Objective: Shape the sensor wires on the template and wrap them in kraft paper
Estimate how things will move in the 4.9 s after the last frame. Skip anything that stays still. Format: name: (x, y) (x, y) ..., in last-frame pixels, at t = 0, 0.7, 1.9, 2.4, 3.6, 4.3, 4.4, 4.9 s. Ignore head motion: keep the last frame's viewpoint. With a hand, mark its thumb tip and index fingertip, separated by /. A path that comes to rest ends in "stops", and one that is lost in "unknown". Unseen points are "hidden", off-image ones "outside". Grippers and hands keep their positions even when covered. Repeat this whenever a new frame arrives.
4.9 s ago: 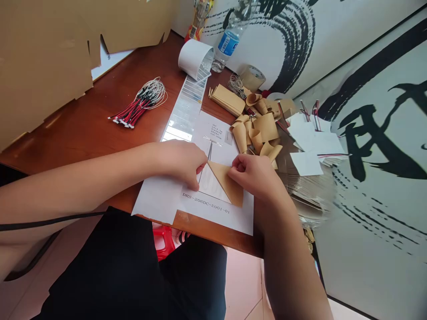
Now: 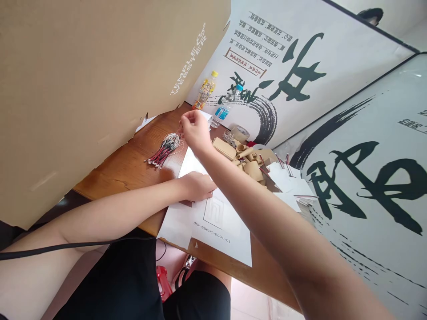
red and black sensor wire with white loop: (180, 136) (223, 164) (234, 194) (233, 193) (232, 185) stops
left hand: (212, 194)/(213, 191) (219, 162)/(217, 170) (244, 191)/(235, 191) (245, 192)/(235, 196) (244, 185)/(228, 186) (241, 179)/(231, 184) (240, 181)/(231, 185) (240, 189)/(230, 181)
right hand: (183, 116)/(179, 118) (242, 135)/(244, 140) (250, 172)/(246, 172) (245, 172)/(240, 174) (246, 176)/(237, 172) (245, 175)/(240, 173) (248, 175)/(242, 174) (253, 173)/(244, 174)

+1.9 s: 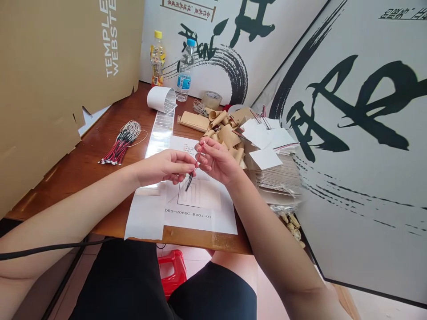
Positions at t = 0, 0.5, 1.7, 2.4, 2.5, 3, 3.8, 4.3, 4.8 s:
red and black sensor wire with white loop: (193, 173) (191, 173) (189, 164) (191, 162) (191, 163) (192, 165) (202, 162) (207, 169) (205, 169)
left hand: (199, 168)/(196, 170) (200, 169)/(196, 175) (198, 161)/(188, 166) (194, 155)/(188, 164) (194, 158)/(188, 165) (197, 166)/(190, 160) (197, 165)/(189, 159) (198, 175)/(198, 163) (199, 168)/(201, 171)
right hand: (201, 145)/(204, 145) (196, 147)/(198, 149) (199, 150)/(194, 148) (200, 149)/(198, 148) (201, 149)/(199, 148) (204, 144)/(202, 148) (203, 145)/(201, 148) (202, 150)/(206, 150) (196, 155)/(200, 156)

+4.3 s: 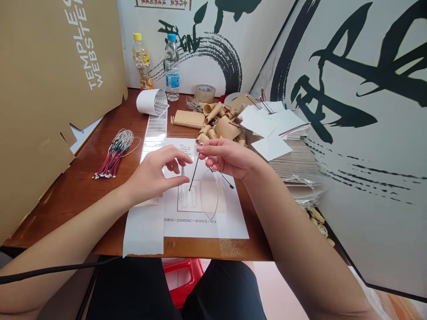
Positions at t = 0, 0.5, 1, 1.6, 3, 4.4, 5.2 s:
red and black sensor wire with white loop: (204, 171) (199, 172) (190, 168) (173, 153) (176, 153) (185, 158) (183, 168)
left hand: (192, 179)/(190, 166) (190, 173)/(193, 176) (174, 150)/(177, 149) (167, 143)/(171, 144) (179, 146)/(178, 150) (176, 157)/(182, 157) (183, 170)/(183, 167)
right hand: (194, 150)/(199, 150) (189, 156)/(193, 158) (190, 152)/(193, 145) (196, 150)/(195, 139) (180, 162)/(184, 159) (186, 160)/(187, 163) (186, 169)/(187, 171)

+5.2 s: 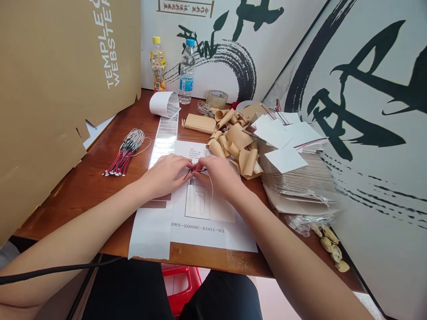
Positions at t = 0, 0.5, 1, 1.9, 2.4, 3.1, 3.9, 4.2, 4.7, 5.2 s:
left hand: (193, 174)/(193, 171) (191, 173)/(191, 159) (192, 176)/(192, 152) (194, 173)/(190, 175) (193, 187)/(190, 191) (193, 198)/(188, 202) (193, 187)/(187, 189) (192, 182)/(188, 184) (187, 186)/(184, 187) (191, 182)/(188, 183)

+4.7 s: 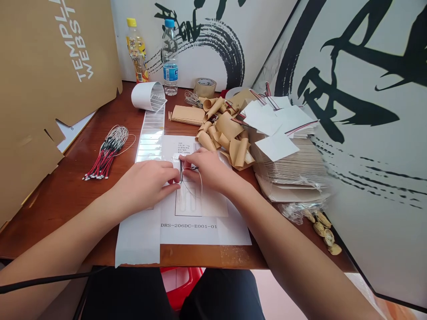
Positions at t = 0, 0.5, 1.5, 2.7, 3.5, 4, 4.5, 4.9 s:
left hand: (175, 185)/(172, 185) (179, 180)/(176, 181) (177, 188)/(172, 192) (178, 191)/(170, 199) (182, 190)/(179, 195) (180, 193)/(180, 196) (183, 194)/(180, 195) (182, 180)/(180, 168)

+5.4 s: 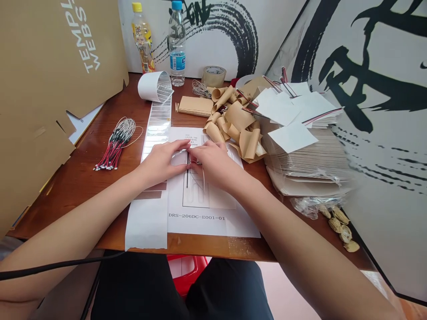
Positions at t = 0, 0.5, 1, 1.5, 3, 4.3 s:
left hand: (190, 165)/(190, 142) (188, 165)/(189, 141) (185, 159)/(184, 148) (187, 160)/(188, 152) (186, 153)/(186, 154) (187, 154)/(186, 155)
right hand: (194, 163)/(192, 165) (195, 161)/(194, 168) (192, 162)/(193, 167) (191, 162)/(190, 166) (193, 173)/(194, 177) (182, 181)/(193, 179)

